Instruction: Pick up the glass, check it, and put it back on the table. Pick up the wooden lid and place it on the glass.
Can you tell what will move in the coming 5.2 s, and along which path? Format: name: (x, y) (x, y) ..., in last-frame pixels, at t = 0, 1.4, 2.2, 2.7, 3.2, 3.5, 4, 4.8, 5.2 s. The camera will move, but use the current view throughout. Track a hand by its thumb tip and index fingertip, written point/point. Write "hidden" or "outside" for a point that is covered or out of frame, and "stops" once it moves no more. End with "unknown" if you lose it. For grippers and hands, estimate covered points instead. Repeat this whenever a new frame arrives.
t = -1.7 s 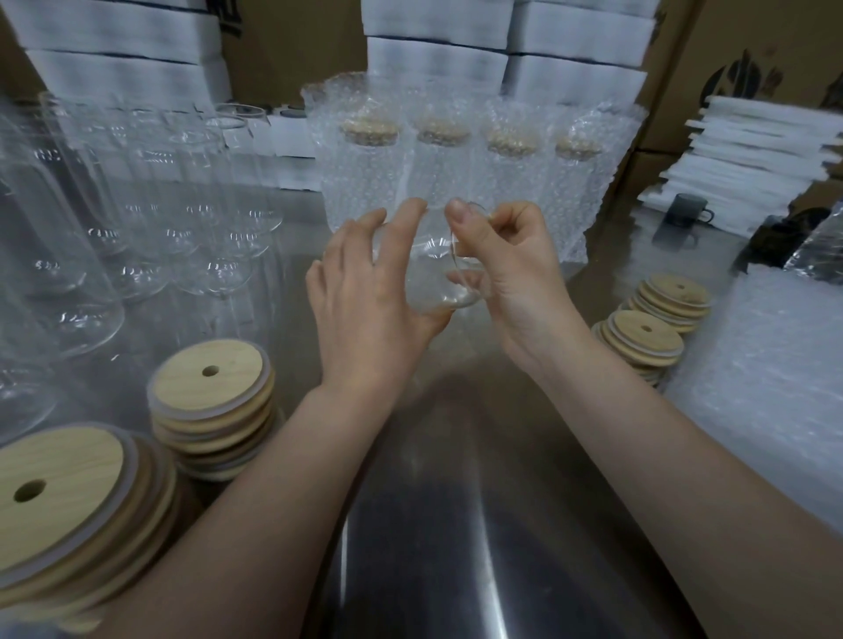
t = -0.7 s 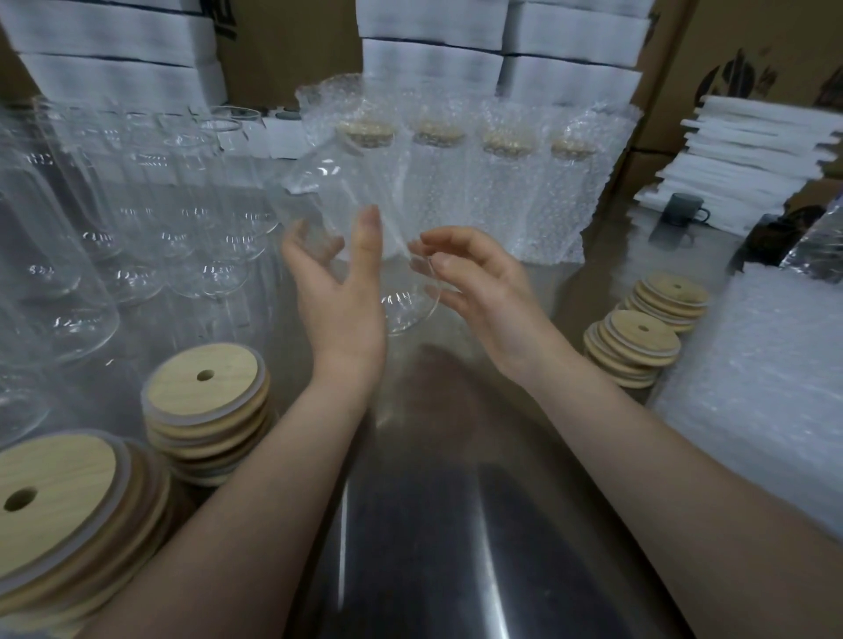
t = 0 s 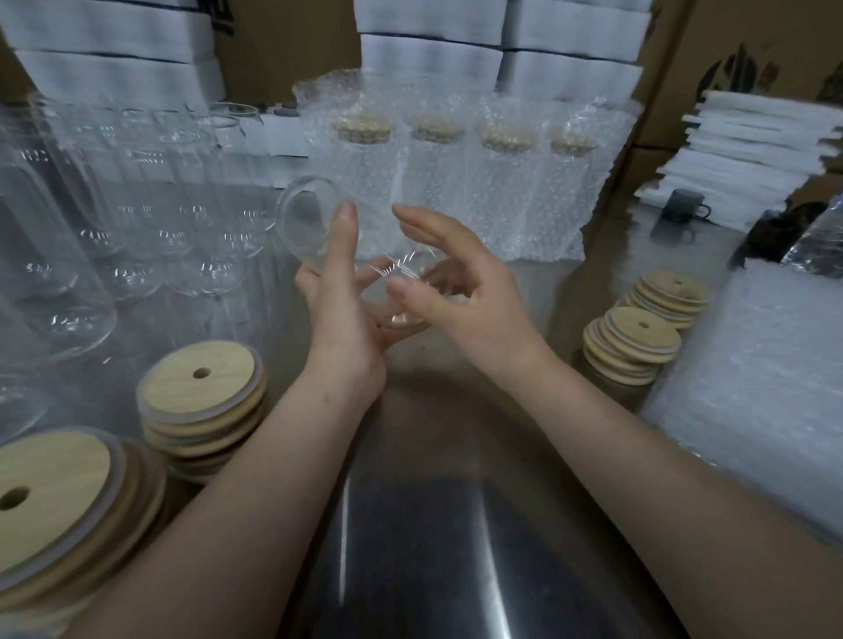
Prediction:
clear drinking glass: (362, 248) (380, 261) (389, 261) (395, 265) (349, 236) (345, 238) (346, 249) (337, 256) (337, 256)
round wooden lid: (643, 328) (643, 328) (643, 328) (643, 328) (643, 328) hidden hidden (504, 281) (485, 281)
left hand: (350, 205)/(371, 255) (328, 227)/(429, 236) (333, 225)/(408, 232) (337, 229)/(412, 239) (362, 214)/(269, 219) (403, 238)/(276, 178) (396, 256)/(281, 198) (465, 279)/(431, 174) (501, 309)/(472, 224)
right hand: (383, 282)/(397, 204) (356, 322)/(407, 215) (441, 200)/(448, 227) (479, 215)/(452, 233) (498, 245)/(493, 237) (557, 306)/(585, 285) (600, 334)/(607, 307) (507, 243)/(487, 245) (498, 243)/(448, 245)

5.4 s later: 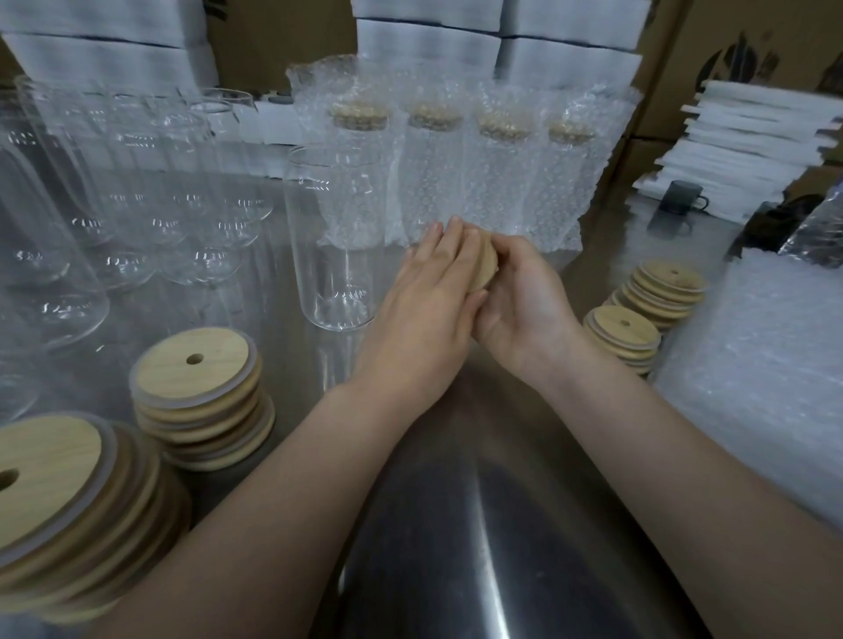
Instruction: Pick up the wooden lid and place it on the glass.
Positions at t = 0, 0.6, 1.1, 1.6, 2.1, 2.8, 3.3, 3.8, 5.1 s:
round wooden lid: (479, 261) (478, 249) (476, 250) (472, 253) (447, 255) (436, 258) (436, 260) (468, 254) (488, 261)
left hand: (473, 285)/(470, 221) (469, 265)/(480, 238) (473, 260)/(465, 264) (464, 276)/(467, 223) (408, 231)/(420, 217) (426, 227)/(413, 223) (468, 260)/(419, 229) (449, 256)/(443, 218) (385, 223)/(269, 172)
right hand: (478, 237)/(438, 228) (486, 227)/(457, 223) (491, 225)/(459, 223) (474, 225)/(443, 226) (456, 231)/(438, 224) (460, 227)/(431, 221) (468, 226)/(431, 227) (496, 224)/(463, 230) (479, 242)/(481, 252)

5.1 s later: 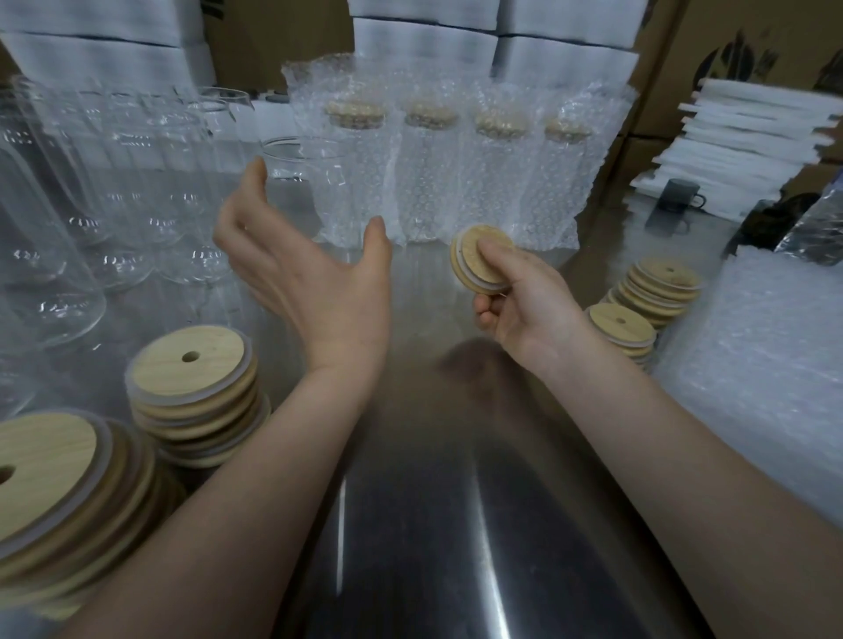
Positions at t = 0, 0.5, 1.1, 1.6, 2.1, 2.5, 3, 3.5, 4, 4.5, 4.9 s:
clear drinking glass: (316, 227) (317, 228) (362, 220) (398, 236) (409, 239) (410, 240) (408, 239) (406, 239) (412, 235) (358, 233) (338, 232)
round wooden lid: (483, 258) (484, 260) (498, 245) (519, 208) (495, 211) (486, 203) (478, 203) (476, 200) (445, 161) (357, 148) (334, 150)
bubble wrap bag: (769, 353) (769, 353) (769, 353) (769, 353) (769, 353) (769, 353) (769, 353) (769, 353) (769, 353) (769, 353) (731, 337)
left hand: (381, 221)/(264, 170) (374, 255)/(252, 214) (382, 275)/(307, 202) (388, 287)/(350, 194) (383, 290)/(369, 195) (390, 286)/(372, 196) (378, 288)/(369, 194) (380, 286)/(366, 192) (428, 278)/(350, 203) (401, 261)/(310, 222) (386, 260)/(287, 223)
right hand: (476, 240)/(478, 249) (496, 232)/(470, 248) (517, 226)/(489, 222) (546, 191)/(518, 174) (495, 202)/(493, 156) (485, 209)/(485, 160) (481, 212)/(482, 165) (479, 209)/(481, 163) (581, 202)/(575, 162) (714, 281)/(720, 261) (718, 272)/(723, 241)

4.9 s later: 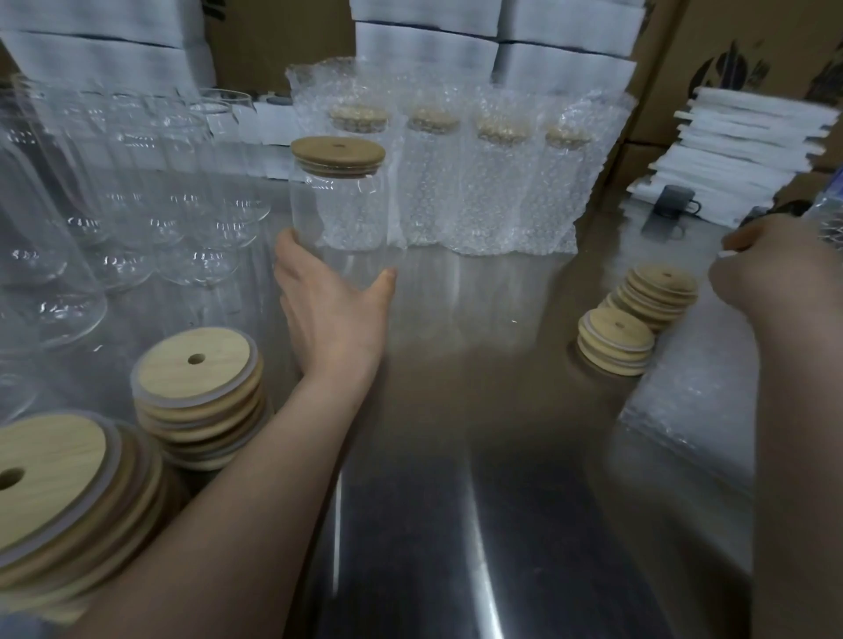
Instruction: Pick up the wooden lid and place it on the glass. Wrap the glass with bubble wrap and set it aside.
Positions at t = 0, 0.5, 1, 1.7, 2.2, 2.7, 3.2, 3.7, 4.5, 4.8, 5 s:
clear drinking glass: (341, 235) (340, 239) (340, 239) (340, 239) (340, 239) (340, 239) (340, 239) (340, 239) (399, 161) (467, 190) (490, 195)
round wooden lid: (339, 153) (338, 153) (338, 153) (338, 153) (338, 153) (338, 153) (338, 153) (338, 153) (499, 85) (554, 107) (560, 105)
bubble wrap bag: (731, 343) (650, 270) (546, 275) (466, 263) (462, 314) (466, 298) (471, 297) (465, 303) (444, 307) (462, 306) (470, 302)
left hand: (388, 263)/(290, 225) (416, 238)/(355, 158) (535, 343)/(502, 266) (453, 267)/(450, 288) (442, 258)/(411, 279) (472, 256)/(419, 249) (442, 310)/(437, 229) (426, 294)/(443, 274) (425, 263)/(428, 321) (400, 262)/(415, 298) (400, 246)/(417, 283)
right hand: (714, 278)/(719, 247) (688, 188)/(680, 140) (576, 194)/(575, 144) (489, 257)/(465, 241) (436, 318)/(435, 307) (461, 287)/(448, 284) (504, 227)/(484, 222) (482, 187)/(479, 145) (410, 142)/(498, 105) (496, 152)/(528, 129) (499, 156)/(545, 119)

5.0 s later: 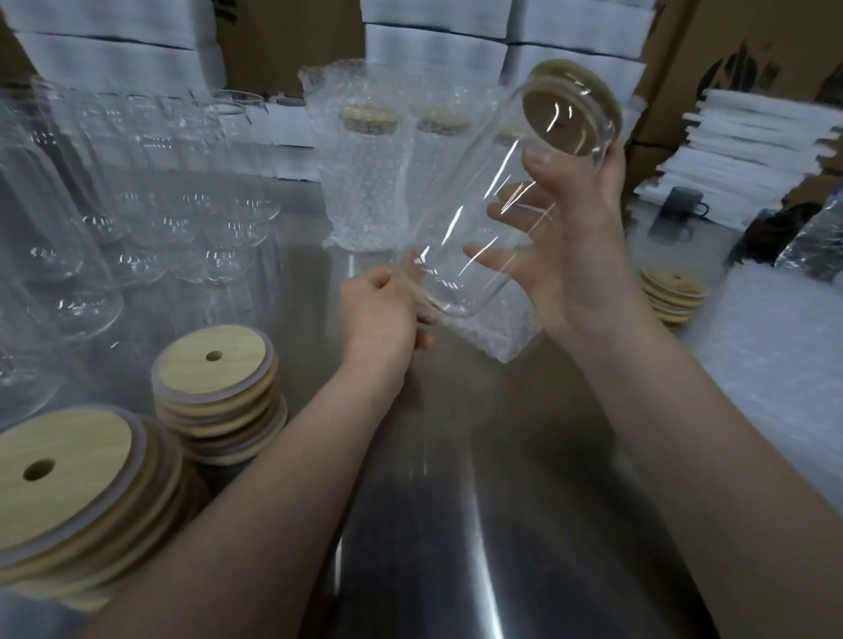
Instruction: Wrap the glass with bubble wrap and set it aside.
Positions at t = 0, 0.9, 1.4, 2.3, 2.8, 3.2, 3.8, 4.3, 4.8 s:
clear drinking glass: (503, 198) (487, 213) (513, 205) (469, 223) (505, 201) (499, 190) (468, 202) (457, 223) (443, 239)
round wooden lid: (574, 108) (541, 131) (596, 137) (509, 145) (588, 123) (591, 115) (519, 128) (486, 163) (462, 178)
bubble wrap bag: (485, 303) (453, 276) (459, 262) (443, 256) (457, 239) (451, 222) (433, 227) (435, 229) (434, 239)
left hand: (412, 248)/(429, 284) (405, 211)/(413, 264) (478, 296)/(399, 211) (493, 262)/(400, 179) (508, 323)/(380, 185) (476, 285)/(392, 201) (486, 272)/(398, 200) (493, 270)/(420, 205) (497, 269)/(426, 211)
right hand: (514, 159)/(557, 122) (475, 204)/(556, 126) (523, 175)/(605, 144) (447, 222)/(524, 149) (500, 182)/(594, 131) (498, 178)/(594, 132) (446, 211)/(545, 141) (430, 238)/(507, 166) (450, 221)/(480, 177)

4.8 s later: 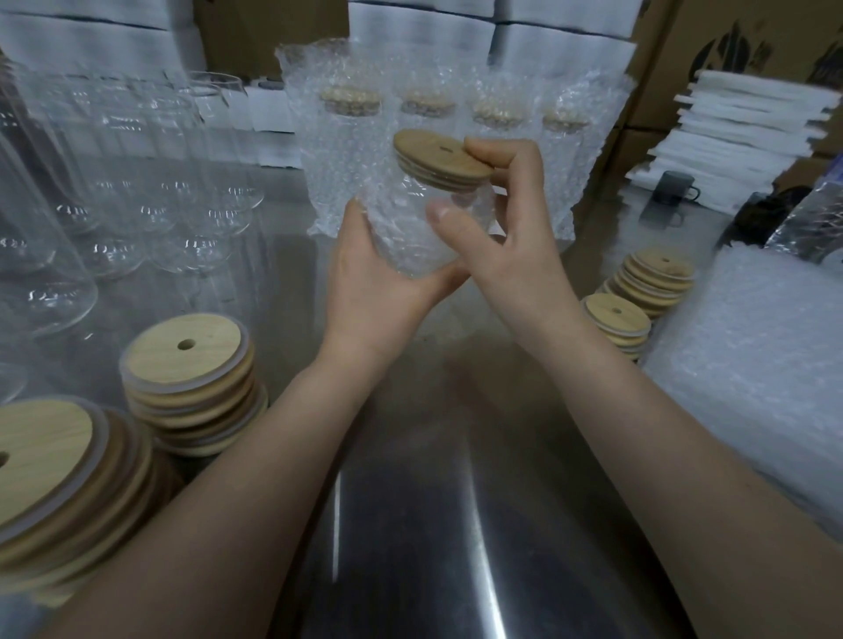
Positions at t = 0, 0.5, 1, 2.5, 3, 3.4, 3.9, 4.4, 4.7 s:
clear drinking glass: (424, 221) (430, 239) (440, 240) (439, 238) (439, 241) (438, 241) (428, 257) (418, 260) (421, 260)
bubble wrap bag: (415, 221) (430, 226) (444, 211) (445, 207) (446, 205) (438, 204) (431, 217) (421, 218) (423, 218)
left hand: (480, 252)/(408, 193) (463, 247)/(384, 193) (453, 320)/(407, 216) (400, 310)/(399, 270) (399, 232)/(391, 165) (384, 189)/(386, 184) (363, 176)/(359, 163) (335, 160)/(340, 153) (379, 149)/(382, 146)
right hand: (430, 201)/(461, 156) (523, 162)/(500, 131) (516, 206)/(531, 130) (484, 212)/(502, 157) (505, 179)/(515, 151) (506, 174)/(513, 149) (499, 174)/(502, 170) (493, 164)/(490, 150) (496, 166)/(497, 155)

